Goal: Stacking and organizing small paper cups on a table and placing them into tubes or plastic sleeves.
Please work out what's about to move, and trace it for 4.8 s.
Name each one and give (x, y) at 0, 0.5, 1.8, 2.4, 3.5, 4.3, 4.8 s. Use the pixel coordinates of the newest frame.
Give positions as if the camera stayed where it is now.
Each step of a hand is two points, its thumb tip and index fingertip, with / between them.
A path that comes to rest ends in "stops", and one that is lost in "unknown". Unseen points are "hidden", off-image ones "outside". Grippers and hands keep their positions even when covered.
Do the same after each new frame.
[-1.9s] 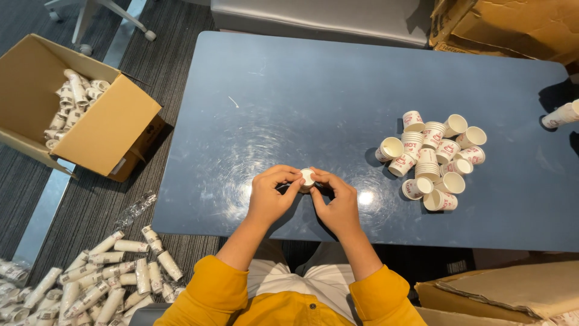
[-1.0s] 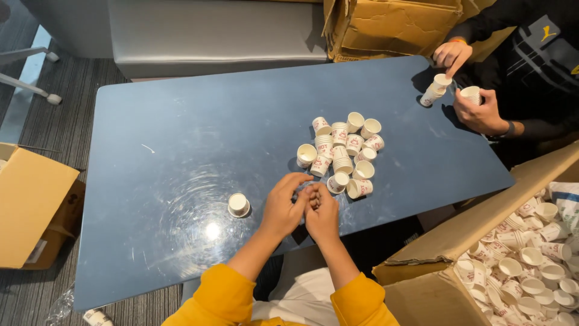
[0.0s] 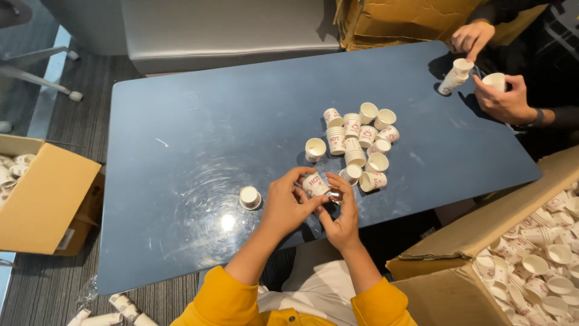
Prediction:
short stack of white paper cups: (251, 197) (251, 197) (251, 197) (253, 209) (253, 205) stops
white paper cup with red print: (315, 185) (269, 191) (255, 201) (257, 203) (252, 201) stops
white paper cup with red print: (315, 149) (315, 149) (315, 149) (315, 149) (322, 164) (342, 168) (312, 180)
left hand: (322, 199)/(313, 173) (251, 204)/(250, 191) (240, 206)/(242, 192) (243, 205)/(246, 200) (310, 179)/(315, 148) (321, 183)/(320, 161) (308, 195)/(303, 172)
right hand: (319, 204)/(331, 180) (267, 202)/(278, 177) (253, 210)/(252, 189) (255, 211)/(249, 199) (323, 175)/(322, 167) (348, 178)/(353, 174) (321, 190)/(328, 184)

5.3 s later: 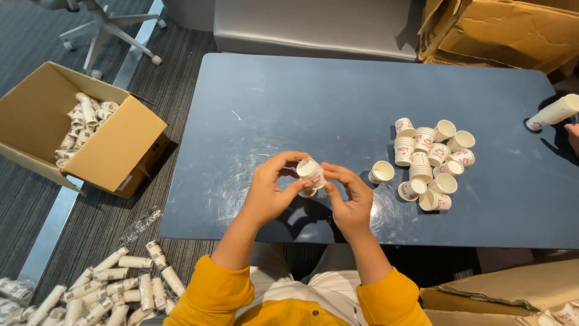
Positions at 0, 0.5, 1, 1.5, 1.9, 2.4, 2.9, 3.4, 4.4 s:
white paper cup with red print: (310, 173) (304, 176) (305, 183) stops
white paper cup with red print: (382, 172) (382, 172) (382, 172) (382, 172) (382, 172) (376, 171) (382, 176) (406, 180) (387, 191)
left hand: (309, 184)/(310, 160) (298, 180)/(301, 167) (298, 184)/(305, 172) (298, 188)/(304, 178) (295, 192)/(304, 178) (354, 200)/(358, 173) (375, 186)/(380, 164) (379, 191)/(386, 171) (382, 196)/(383, 176)
right hand: (325, 184)/(327, 173) (309, 188)/(316, 175) (309, 191)/(311, 177) (307, 192)/(308, 181) (312, 193)/(311, 178) (369, 182)/(375, 172) (385, 182)/(385, 178) (416, 189)/(417, 186) (394, 198)/(405, 179)

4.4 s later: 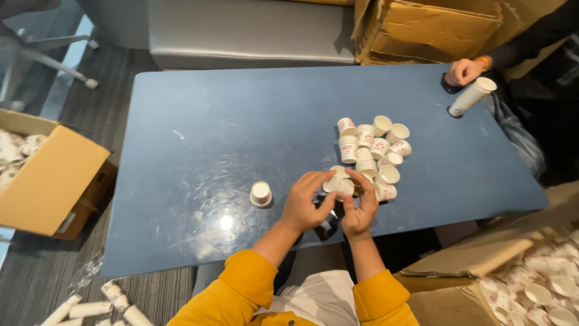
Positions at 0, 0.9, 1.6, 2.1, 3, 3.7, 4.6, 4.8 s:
white paper cup with red print: (338, 187) (335, 188) (303, 177) (295, 179) (292, 177) (292, 177) (271, 183) (265, 187)
left hand: (334, 192)/(332, 172) (260, 197)/(252, 161) (260, 200)/(251, 166) (259, 201)/(248, 166) (264, 202)/(253, 167) (268, 209)/(265, 178) (256, 201)/(259, 183) (258, 202)/(257, 187)
right hand: (347, 193)/(355, 173) (334, 196)/(340, 176) (308, 184)/(311, 167) (300, 184)/(300, 170) (298, 182)/(298, 171) (299, 183)/(298, 170) (274, 195)/(287, 177) (276, 194)/(280, 180)

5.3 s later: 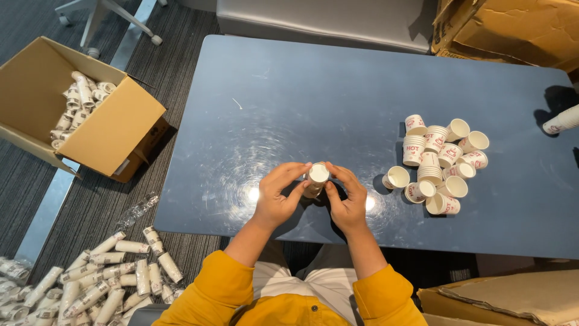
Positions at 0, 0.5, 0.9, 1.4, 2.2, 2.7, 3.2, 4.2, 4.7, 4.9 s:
white paper cup with red print: (396, 178) (396, 178) (396, 178) (392, 173) (308, 175) (313, 177) stops
white paper cup with red print: (420, 191) (420, 191) (420, 191) (420, 191) (420, 191) (420, 191) (420, 191) (420, 191) (420, 191) (408, 184)
left hand: (308, 182)/(311, 166) (307, 179)/(309, 174) (306, 180)/(305, 175) (317, 195)/(312, 194) (303, 181)/(303, 164) (304, 183)/(307, 168) (305, 184)/(308, 170) (301, 179)/(304, 173) (368, 207)/(376, 189) (387, 196)/(404, 166)
right hand: (324, 182)/(326, 165) (318, 187)/(316, 173) (317, 188)/(313, 172) (384, 181)/(390, 171) (318, 187)/(322, 169) (321, 185)/(325, 169) (317, 189)/(321, 171) (328, 190)/(335, 173) (403, 185)/(421, 172) (402, 188)/(413, 172)

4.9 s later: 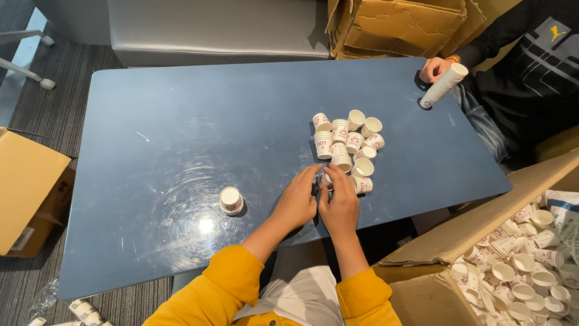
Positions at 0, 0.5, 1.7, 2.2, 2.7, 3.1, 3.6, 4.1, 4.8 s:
white paper cup with red print: (327, 180) (323, 183) (290, 192) (274, 174) (277, 170) (268, 176) (282, 181) (280, 187) (276, 174)
left hand: (312, 195)/(320, 164) (323, 193)/(321, 172) (280, 192)/(284, 180) (206, 174)/(202, 159) (240, 212)/(241, 183) (239, 224)/(230, 176) (247, 187)/(237, 167) (265, 214)/(256, 176) (253, 208)/(246, 158)
right hand: (324, 185)/(329, 168) (322, 188)/(331, 173) (293, 185)/(306, 164) (277, 177)/(277, 158) (276, 175)/(279, 156) (264, 191)/(270, 160) (281, 178)/(279, 165) (275, 184)/(285, 176) (277, 183)/(284, 162)

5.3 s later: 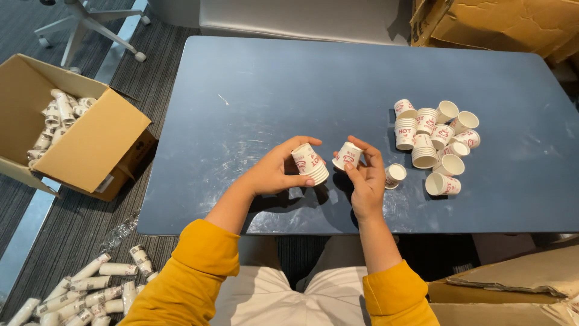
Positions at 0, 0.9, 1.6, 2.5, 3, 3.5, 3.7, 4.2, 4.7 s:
short stack of white paper cups: (310, 165) (309, 162) (310, 163) (304, 175) (301, 182) stops
white paper cup with red print: (348, 157) (341, 171) (340, 172) (343, 164) (319, 153) (315, 162) (315, 162) (311, 168) (306, 172)
left hand: (313, 185)/(320, 146) (312, 181)/(319, 143) (313, 183)/(319, 144) (308, 197)/(317, 153) (309, 168)/(308, 145) (308, 173)/(316, 149) (308, 171)/(311, 150) (304, 173)/(306, 159) (301, 168)/(298, 162)
right hand: (349, 163)/(356, 142) (332, 176)/(338, 162) (331, 176)/(337, 163) (348, 167)/(352, 155) (337, 161)/(336, 136) (321, 170)/(327, 155) (321, 168)/(328, 153) (317, 174)/(320, 163) (319, 175)/(321, 163)

